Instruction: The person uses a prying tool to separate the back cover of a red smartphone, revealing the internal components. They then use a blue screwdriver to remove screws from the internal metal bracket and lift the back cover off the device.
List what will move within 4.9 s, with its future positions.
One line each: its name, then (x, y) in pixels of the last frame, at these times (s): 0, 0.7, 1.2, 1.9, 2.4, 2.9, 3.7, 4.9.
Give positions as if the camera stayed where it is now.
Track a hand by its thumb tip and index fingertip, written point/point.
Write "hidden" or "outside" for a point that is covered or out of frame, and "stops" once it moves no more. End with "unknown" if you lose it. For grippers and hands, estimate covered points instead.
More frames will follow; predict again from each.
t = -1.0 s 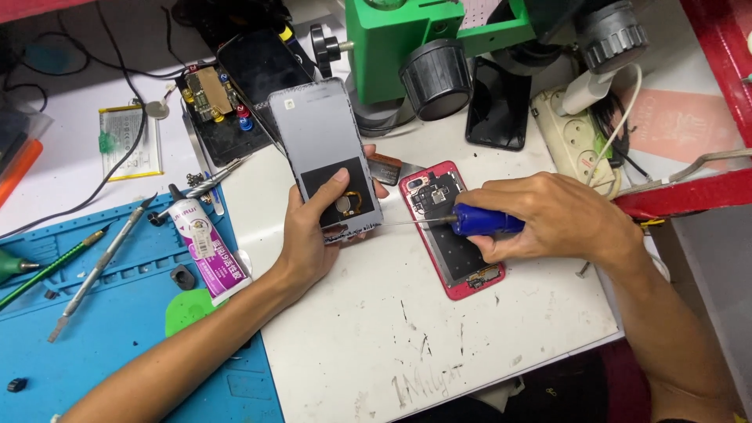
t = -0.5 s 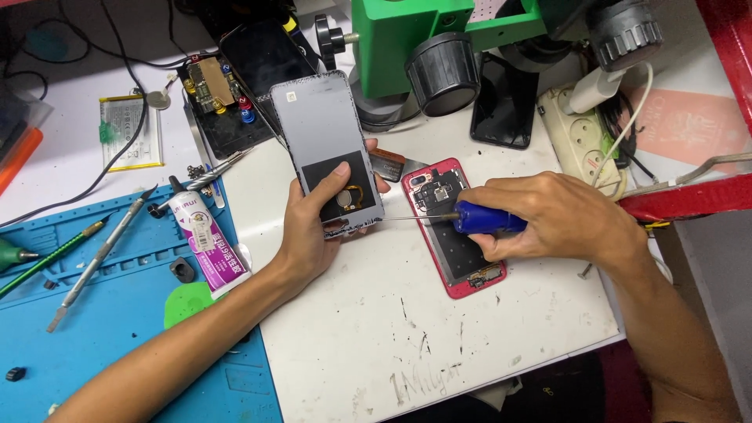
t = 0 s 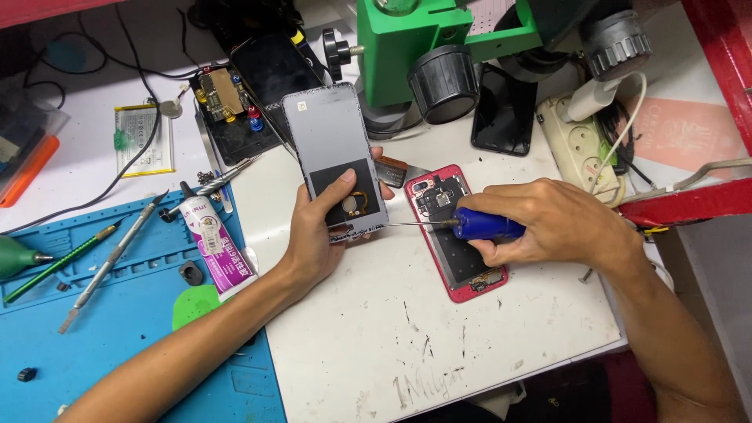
blue screwdriver-like tool: (477, 224) (476, 226) (471, 225) (471, 225) (466, 226) (464, 229) (460, 232) (451, 236)
right hand: (477, 251)/(461, 203) (476, 250)/(460, 208) (472, 246)/(457, 205) (472, 246)/(457, 205) (468, 248)/(455, 207) (465, 249)/(450, 207) (456, 252)/(447, 213) (447, 254)/(442, 218)

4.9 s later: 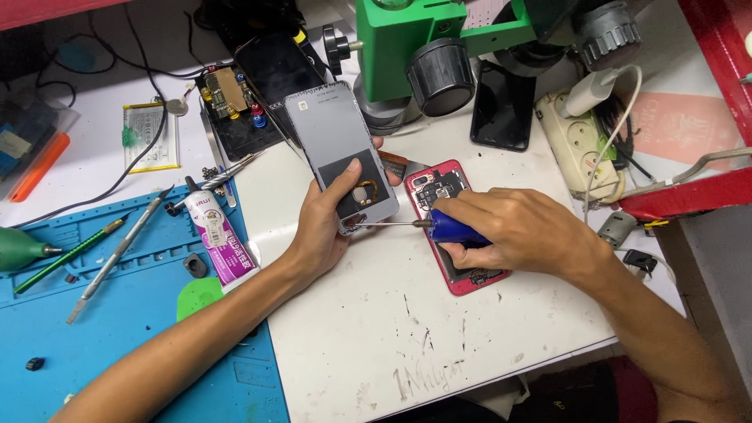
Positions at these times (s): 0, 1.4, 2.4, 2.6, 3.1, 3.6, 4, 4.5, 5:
grey phone back cover: (341, 157) (322, 153) (322, 152) (322, 151) (323, 151) (324, 153) (322, 152) (323, 150) (329, 154)
blue screwdriver-like tool: (450, 227) (479, 202) (477, 209) (476, 210) (474, 211) (471, 213) (469, 213) stops
left hand: (354, 160)/(379, 138) (369, 173)/(323, 107) (372, 175)/(326, 108) (372, 174)/(326, 107) (374, 175)/(329, 106) (373, 174)/(328, 106) (366, 171)/(327, 107) (364, 173)/(333, 114) (371, 186)/(346, 112)
right hand: (446, 245)/(441, 210) (479, 223)/(468, 182) (480, 227)/(467, 193) (476, 229)/(465, 192) (476, 231)/(465, 197) (474, 232)/(459, 195) (470, 235)/(459, 196) (461, 234)/(452, 190) (463, 233)/(454, 198)

